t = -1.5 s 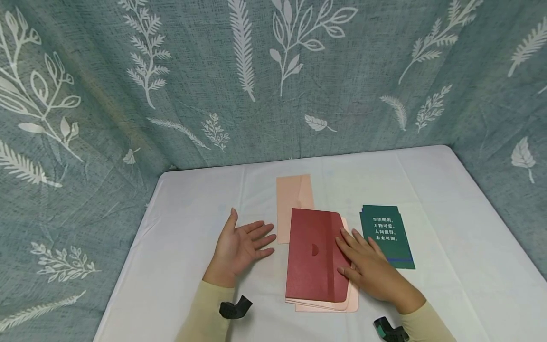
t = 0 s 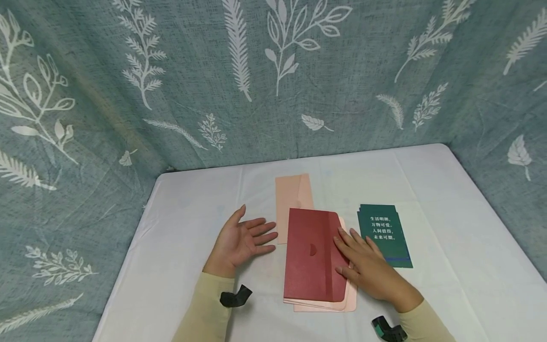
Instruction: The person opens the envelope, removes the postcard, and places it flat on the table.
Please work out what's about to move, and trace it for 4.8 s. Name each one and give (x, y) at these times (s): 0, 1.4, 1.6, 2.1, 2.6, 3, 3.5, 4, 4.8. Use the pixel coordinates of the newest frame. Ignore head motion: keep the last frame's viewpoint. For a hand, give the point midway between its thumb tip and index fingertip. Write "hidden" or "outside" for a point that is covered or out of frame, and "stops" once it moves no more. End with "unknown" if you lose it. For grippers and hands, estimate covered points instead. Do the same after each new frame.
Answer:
pink envelope: (294, 206) (296, 204) (296, 204) (297, 204) (297, 204) (297, 204) (293, 204) (281, 203) (264, 200)
left hand: (246, 212) (259, 209) (262, 209) (269, 213) (272, 215) (272, 218) (267, 218) (255, 218) (238, 217)

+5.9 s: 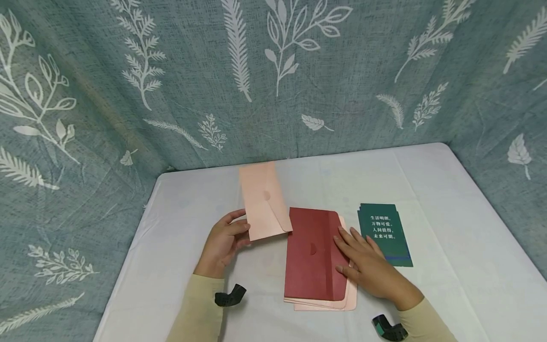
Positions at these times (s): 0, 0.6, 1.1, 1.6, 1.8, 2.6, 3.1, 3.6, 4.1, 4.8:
pink envelope: (265, 199) (283, 209) (297, 218) (307, 231) (309, 237) (312, 247) stops
left hand: (239, 216) (256, 225) (267, 234) (276, 245) (278, 249) (279, 254) (271, 238) (286, 243) (296, 253) unknown

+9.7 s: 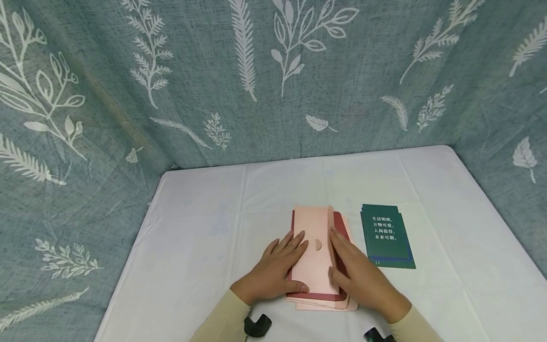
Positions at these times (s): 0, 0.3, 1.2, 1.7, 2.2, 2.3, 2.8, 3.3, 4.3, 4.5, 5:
right hand: (316, 246) (319, 242) (325, 240) (329, 241) (331, 245) stops

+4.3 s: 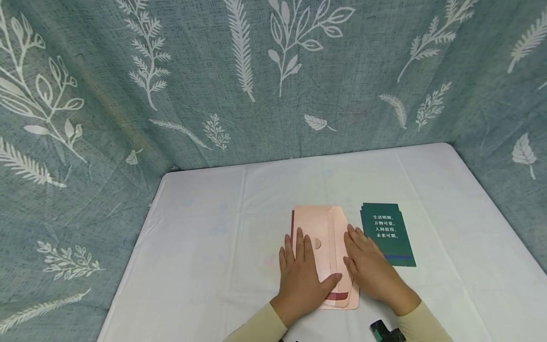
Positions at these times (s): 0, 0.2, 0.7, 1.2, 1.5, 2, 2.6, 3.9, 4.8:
right hand: (332, 243) (332, 243) (331, 243) (329, 243) (326, 244) (319, 248) (316, 255) stops

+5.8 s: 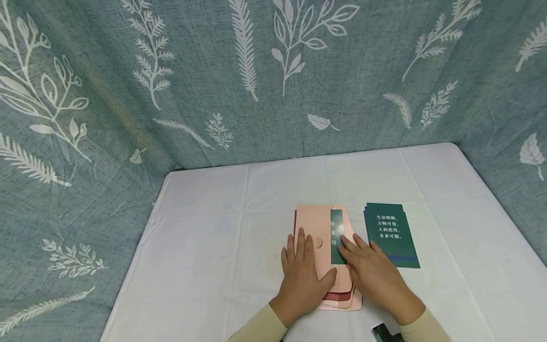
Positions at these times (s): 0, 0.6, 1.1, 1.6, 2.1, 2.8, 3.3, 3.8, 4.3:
right hand: (330, 254) (336, 251) (338, 250) (343, 250) (345, 238) (357, 223) (351, 229) (344, 236) (345, 238)

